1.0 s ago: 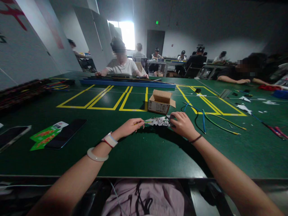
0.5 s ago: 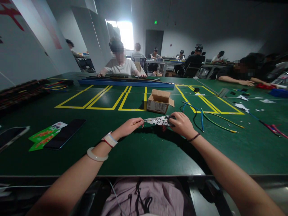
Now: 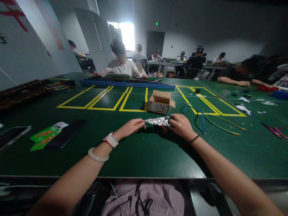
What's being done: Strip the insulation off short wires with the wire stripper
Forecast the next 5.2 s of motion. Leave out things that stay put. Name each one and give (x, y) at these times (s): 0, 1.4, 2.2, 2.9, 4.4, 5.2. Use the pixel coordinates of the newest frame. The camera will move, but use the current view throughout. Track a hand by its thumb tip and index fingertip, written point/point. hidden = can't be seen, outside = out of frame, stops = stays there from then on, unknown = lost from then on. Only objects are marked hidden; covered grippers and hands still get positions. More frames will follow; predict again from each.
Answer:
right hand: (171, 123)/(170, 123) (169, 124)/(168, 123) (172, 124)/(171, 125) (173, 123)/(169, 120) (168, 124)/(167, 122) (165, 128)/(169, 131)

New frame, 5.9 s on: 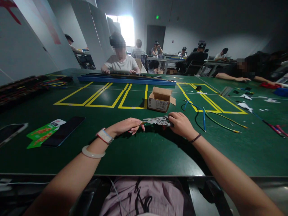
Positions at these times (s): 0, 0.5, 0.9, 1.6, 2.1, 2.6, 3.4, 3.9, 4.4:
silver wire stripper with dark handles: (165, 121) (165, 119) (164, 118) (165, 118) (168, 114) (165, 117) stops
green-yellow wire with twisted bare copper end: (148, 122) (149, 119) (148, 117) (148, 117) (147, 110) stops
left hand: (144, 122)/(144, 129) (145, 122)/(144, 129) (142, 120)/(144, 123) (142, 119)/(144, 122) (142, 115)/(144, 117) (143, 117)/(144, 117) (143, 119)/(144, 119) (142, 117)/(145, 119) (141, 116)/(144, 118)
right hand: (170, 124)/(169, 122) (173, 120)/(169, 117) (171, 120)/(169, 119) (171, 122)/(169, 120) (171, 120)/(172, 118) (167, 123)/(169, 121) (164, 123)/(168, 126) (162, 126)/(165, 130) (164, 123)/(167, 126)

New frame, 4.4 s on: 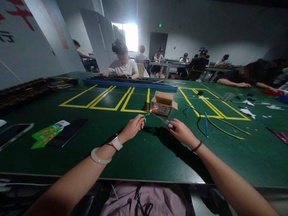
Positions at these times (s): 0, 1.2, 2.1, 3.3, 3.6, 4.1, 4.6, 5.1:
silver wire stripper with dark handles: (166, 122) (172, 117) (173, 116) (176, 114) (170, 118) (169, 120) (167, 122) (168, 125)
green-yellow wire with twisted bare copper end: (148, 113) (146, 112) (146, 113) (148, 113) (149, 114) (151, 119) stops
right hand: (166, 127)/(169, 130) (178, 122)/(177, 119) (176, 121)/(178, 122) (179, 119)/(178, 116) (175, 123)/(173, 119) (175, 124)/(173, 122) (174, 125)/(171, 122) (174, 127)/(173, 129)

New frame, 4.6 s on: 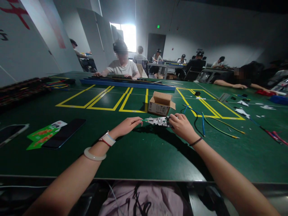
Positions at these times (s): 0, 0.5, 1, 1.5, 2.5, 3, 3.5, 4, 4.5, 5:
green-yellow wire with twisted bare copper end: (148, 121) (149, 121) (149, 120) (148, 124) stops
left hand: (141, 121)/(143, 125) (141, 122)/(144, 122) (142, 121)/(144, 121) (144, 124)/(140, 132) (144, 127)/(141, 134) (143, 127)/(136, 133) (143, 129)/(137, 133) (144, 127)/(140, 133) stops
right hand: (172, 125)/(169, 122) (172, 127)/(170, 128) (165, 130)/(170, 133) (174, 124)/(171, 123) (173, 128)/(168, 124) (171, 125)/(168, 124) (171, 127)/(170, 127) (171, 128)/(170, 129) (172, 124)/(170, 124) (171, 126)/(167, 124)

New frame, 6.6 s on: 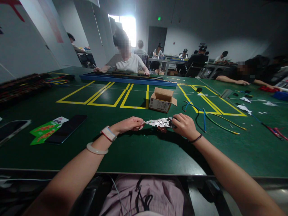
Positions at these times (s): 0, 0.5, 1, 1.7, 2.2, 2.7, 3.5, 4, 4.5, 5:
silver wire stripper with dark handles: (167, 122) (166, 121) (166, 122) (166, 122) (166, 122) (166, 121) (169, 116) (169, 116) (168, 118) (170, 114)
green-yellow wire with twisted bare copper end: (149, 123) (150, 123) (150, 123) (151, 124) (151, 122) (149, 122) (148, 110) (149, 110) (149, 111) (144, 108)
left hand: (146, 123)/(141, 129) (146, 124)/(145, 130) (145, 124)/(145, 130) (146, 125)/(147, 128) (145, 125)/(148, 126) (144, 124)/(146, 129) (145, 117)/(147, 119) (146, 118)/(148, 119) (146, 117)/(148, 120) (143, 114)/(145, 116)
right hand: (173, 123)/(172, 123) (172, 122)/(169, 119) (172, 122)/(171, 123) (172, 123)/(170, 120) (172, 123)/(169, 122) (174, 121)/(171, 121) (174, 120)/(172, 117) (171, 119)/(174, 121) (168, 120)/(173, 124) (170, 119)/(174, 118)

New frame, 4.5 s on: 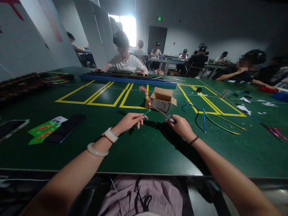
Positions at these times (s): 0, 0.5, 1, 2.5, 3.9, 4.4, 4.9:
right hand: (167, 120)/(172, 124) (169, 119)/(173, 118) (163, 122)/(168, 122) (166, 123)/(172, 126) (177, 118)/(174, 117) (170, 124)/(174, 125) (175, 120)/(174, 117)

